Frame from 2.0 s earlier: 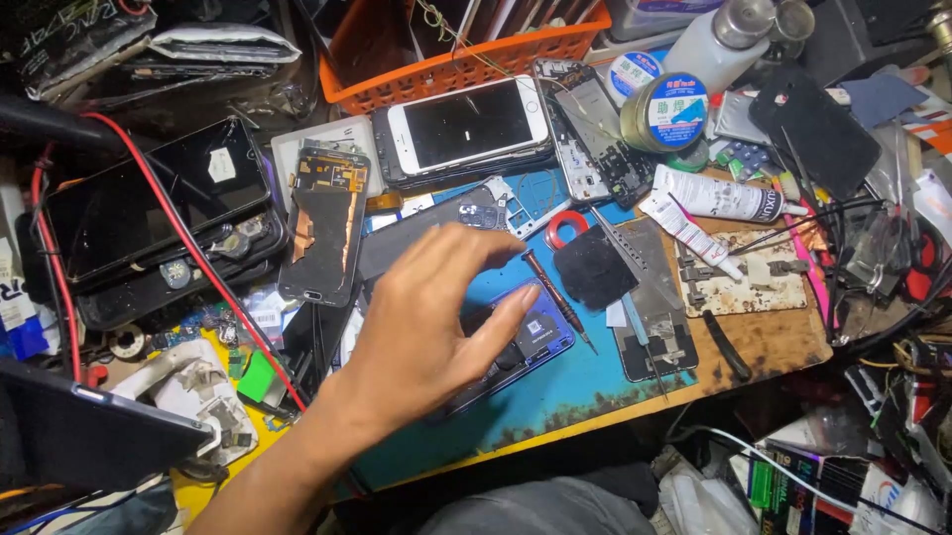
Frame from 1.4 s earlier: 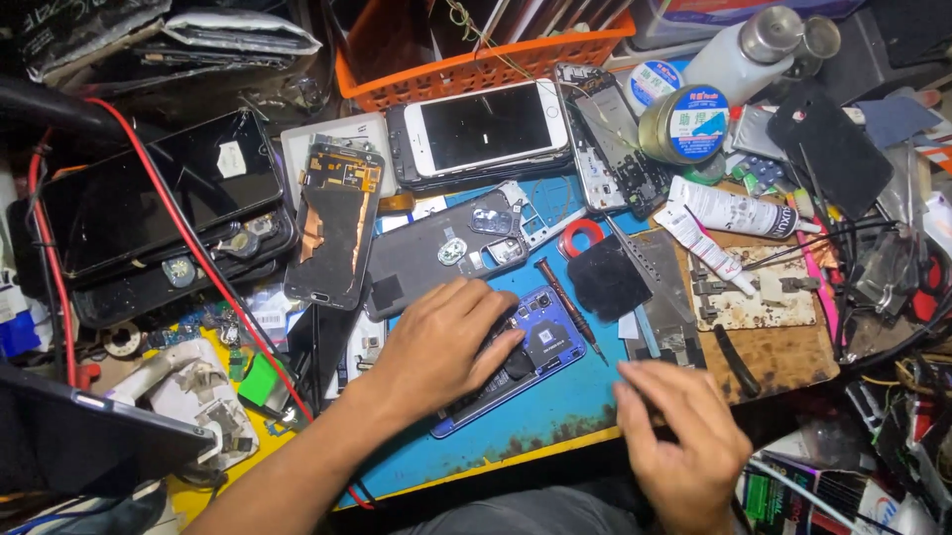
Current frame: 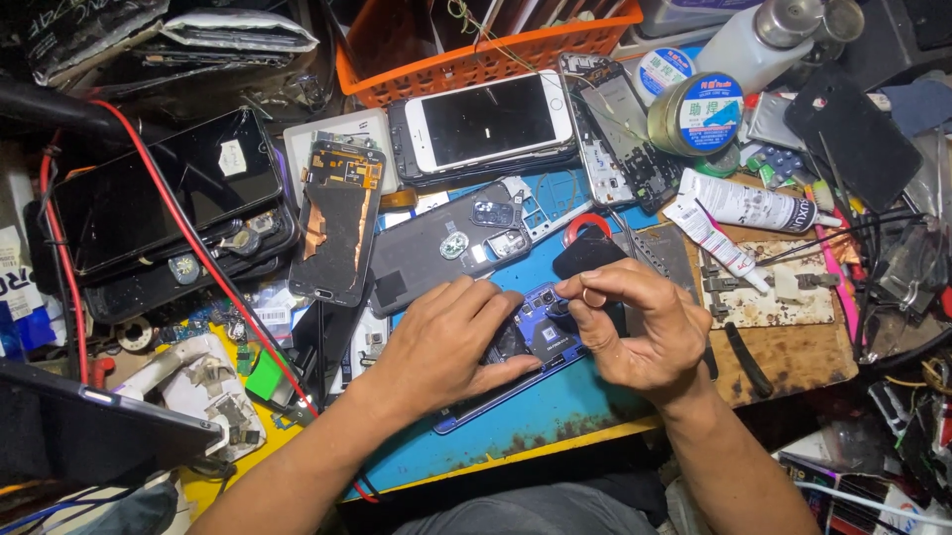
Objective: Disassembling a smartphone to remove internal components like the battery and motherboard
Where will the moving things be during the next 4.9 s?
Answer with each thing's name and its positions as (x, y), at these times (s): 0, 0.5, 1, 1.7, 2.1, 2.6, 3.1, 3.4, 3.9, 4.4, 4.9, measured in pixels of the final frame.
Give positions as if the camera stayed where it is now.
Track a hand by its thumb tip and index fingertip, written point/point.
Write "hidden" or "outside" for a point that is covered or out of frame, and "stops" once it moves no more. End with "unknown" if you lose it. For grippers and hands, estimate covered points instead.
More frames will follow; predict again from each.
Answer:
copper-colored precision screwdriver: (577, 300) (578, 304) (575, 311) (566, 301) (567, 306) (568, 310) (572, 304) (578, 302) (558, 307) (576, 292) (577, 292)
left hand: (538, 363)/(517, 301) (538, 362)/(517, 301) (538, 361)/(517, 301) (536, 360)/(517, 302) (535, 358)/(517, 300) (534, 356)/(518, 302) (534, 353)/(519, 299) (534, 352)/(521, 301) (517, 318)/(520, 308) (448, 246)/(448, 242) (457, 252)/(458, 241)
right hand: (572, 298)/(584, 278) (569, 305)/(585, 284) (564, 306)/(578, 288) (567, 305)/(566, 281) (567, 311)/(561, 286) (563, 317)/(558, 297) (565, 314)/(560, 289) (571, 305)/(572, 284) (587, 307)/(616, 276) (594, 291)/(629, 261) (594, 289)/(623, 260)

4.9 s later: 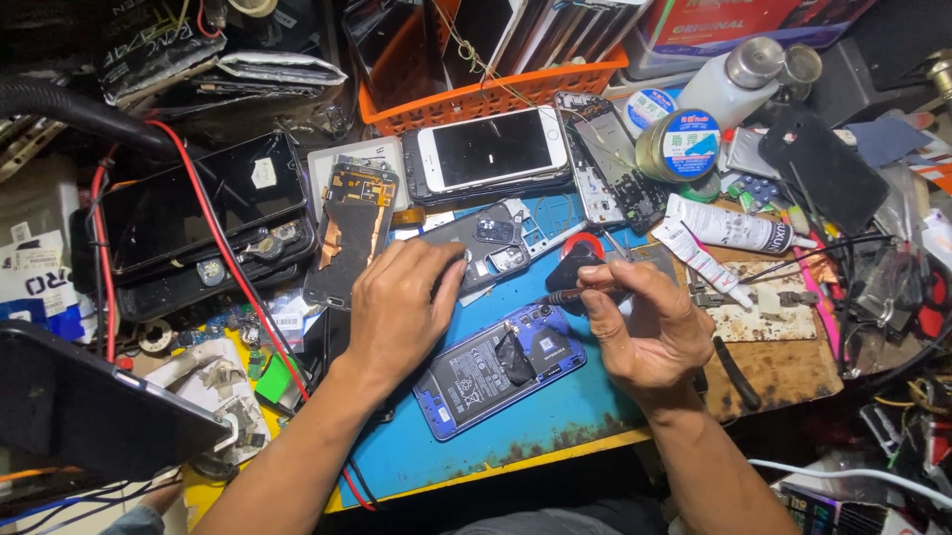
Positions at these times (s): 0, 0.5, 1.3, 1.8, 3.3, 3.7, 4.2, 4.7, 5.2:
blue smartphone with exposed battery: (498, 369) (498, 369) (504, 365) (502, 367) (499, 338) (492, 346) (533, 337) (532, 339) (546, 294)
copper-colored precision screwdriver: (570, 296) (560, 307) (638, 256) (640, 265) (650, 258) stops
left hand: (461, 263)/(462, 254) (491, 294)/(490, 276) (535, 403)/(487, 325) (529, 406)/(483, 318) (484, 307)/(547, 347) (499, 348)/(526, 305) (541, 400)/(526, 273) (527, 363)/(534, 292) (477, 286)/(440, 214)
right hand: (586, 295)/(611, 267) (574, 300)/(591, 270) (649, 263)/(689, 251) (637, 287)/(633, 287) (580, 282)/(565, 256) (570, 310)/(565, 278) (646, 323)/(581, 290) (570, 347)/(571, 316) (603, 360)/(623, 337)

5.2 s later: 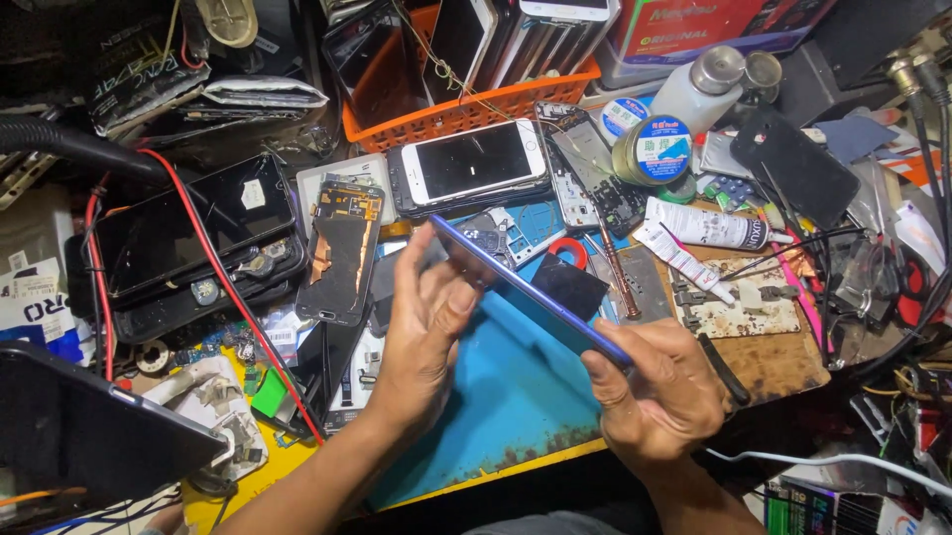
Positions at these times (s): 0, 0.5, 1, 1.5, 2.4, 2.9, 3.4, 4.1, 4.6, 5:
blue smartphone with exposed battery: (528, 297) (466, 314) (431, 304) (436, 316) (430, 317) (429, 314) (417, 303) (413, 293) stops
SIM ejector pin on a string: hidden hidden hidden hidden (605, 157) (670, 114) (496, 281) (477, 302) (470, 305) (462, 307)
left hand: (462, 292)/(427, 224) (450, 276)/(406, 211) (427, 273)/(368, 192) (448, 304)/(378, 209) (446, 305)/(367, 213) (438, 298)/(373, 214) (427, 279)/(342, 204) (420, 266)/(336, 206) stops
right hand: (589, 359)/(606, 335) (515, 399)/(531, 357) (597, 280)/(603, 245) (657, 230)/(663, 196) (616, 166)/(610, 159) (670, 125)/(667, 121) (507, 304)/(490, 270) (475, 324)/(472, 313) (468, 325)/(468, 320) (467, 319)/(459, 322)

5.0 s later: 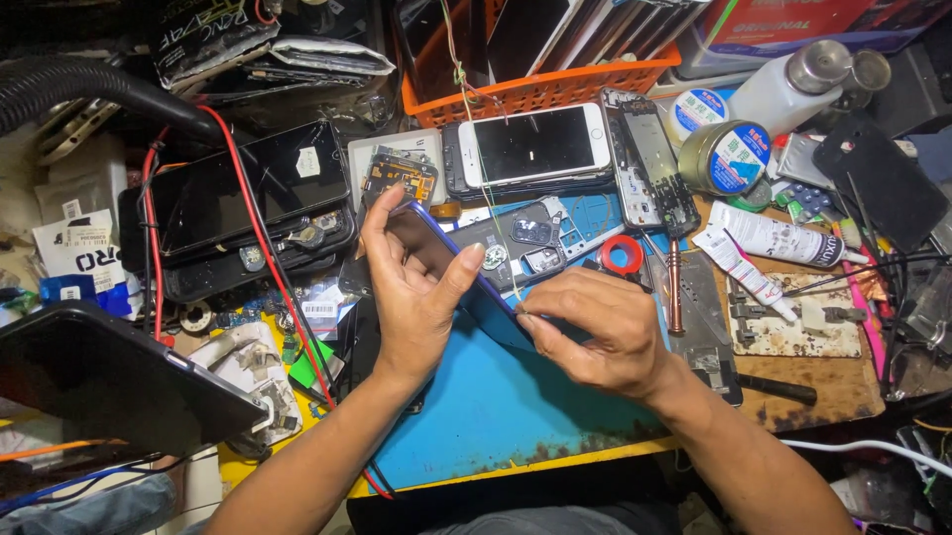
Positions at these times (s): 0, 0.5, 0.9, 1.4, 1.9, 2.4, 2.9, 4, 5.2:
blue smartphone with exposed battery: (463, 276) (462, 278) (465, 282) (459, 291) (456, 289) (455, 286) (458, 285) (391, 315) (446, 308)
SIM ejector pin on a string: (519, 302) (554, 264) hidden hidden hidden hidden hidden hidden hidden
small SIM card tray: hidden hidden hidden hidden hidden (529, 328) (533, 324) (452, 266) (461, 258)
left hand: (474, 252)/(391, 188) (479, 257)/(388, 189) (489, 265)/(389, 189) (488, 275)/(402, 207) (494, 272)/(404, 205) (495, 269)/(410, 205) (492, 264)/(408, 204) (319, 245)/(385, 175) (390, 244)/(461, 182)
right hand: (522, 315)/(515, 317) (558, 274)/(556, 275) (575, 282)/(570, 260) (533, 340)/(525, 322) (531, 334)/(521, 317) (528, 341)/(523, 319) (547, 334)/(526, 313) (462, 245)/(457, 244) (699, 450)/(705, 431)

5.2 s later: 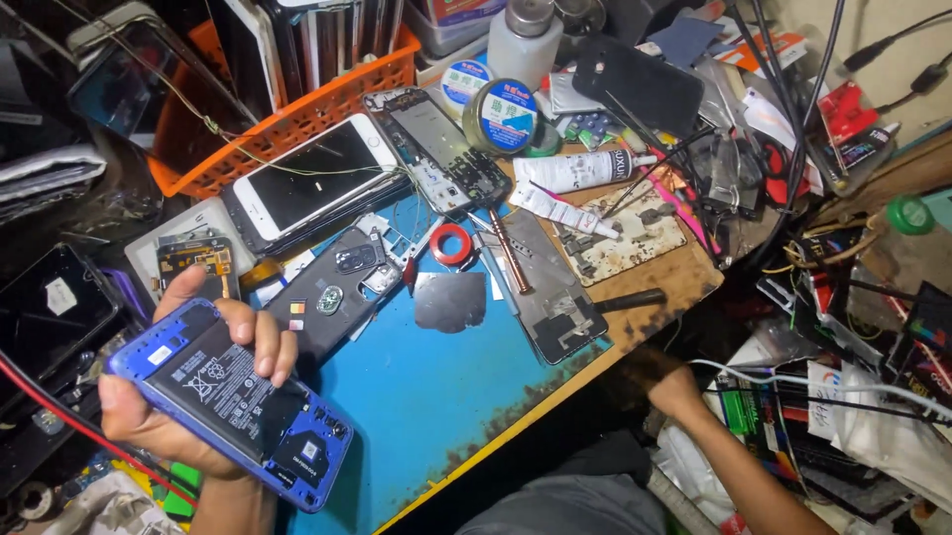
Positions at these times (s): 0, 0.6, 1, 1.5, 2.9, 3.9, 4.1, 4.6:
blue smartphone with exposed battery: (235, 404) (244, 413) (248, 417) (239, 416) (227, 419) (205, 425) (193, 427) (192, 425)
left hand: (113, 382)/(200, 271) (131, 389)/(210, 280) (135, 391)/(213, 285) (124, 393)/(206, 283) (108, 389)/(189, 284) (80, 400)/(156, 292) (59, 410)/(138, 294) (62, 408)/(138, 294)
right hand: (627, 370)/(627, 350) (631, 413)/(610, 408) (698, 428)/(690, 439) (773, 291)/(772, 291) (635, 435)/(636, 437) (113, 188)/(116, 191) (279, 293)/(296, 290) (288, 325)/(279, 317)

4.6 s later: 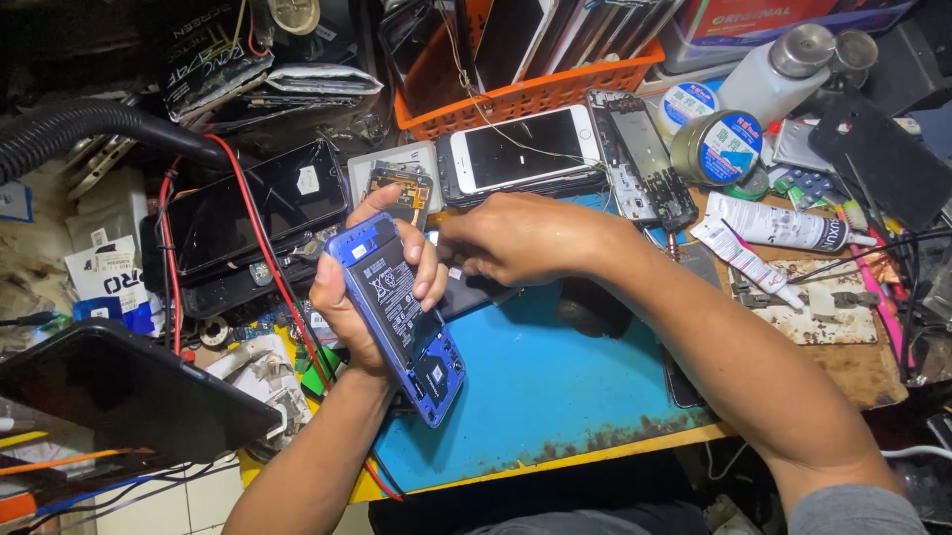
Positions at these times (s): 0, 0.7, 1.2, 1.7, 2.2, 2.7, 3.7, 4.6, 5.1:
blue smartphone with exposed battery: (397, 317) (396, 317) (396, 318) (439, 320) (462, 312) (463, 317) (473, 314) (500, 328) (528, 333)
small SIM card tray: (455, 267) (455, 266) (455, 265) (492, 284) (514, 369) (519, 371) hidden hidden hidden
left hand: (330, 259)/(395, 193) (332, 260)/(396, 193) (335, 259)/(396, 195) (401, 256)/(417, 202) (468, 285)/(426, 212) (478, 291)/(427, 220) (510, 313)/(437, 238) (536, 385)/(469, 262) (575, 366)/(504, 258)
right hand: (467, 267)/(460, 258) (453, 258)/(448, 233) (479, 264)/(457, 250) (507, 301)/(487, 296) (517, 382)/(511, 366) (521, 380)/(514, 367) (532, 360)/(525, 349) (543, 321)/(525, 280) (588, 335)/(580, 319)

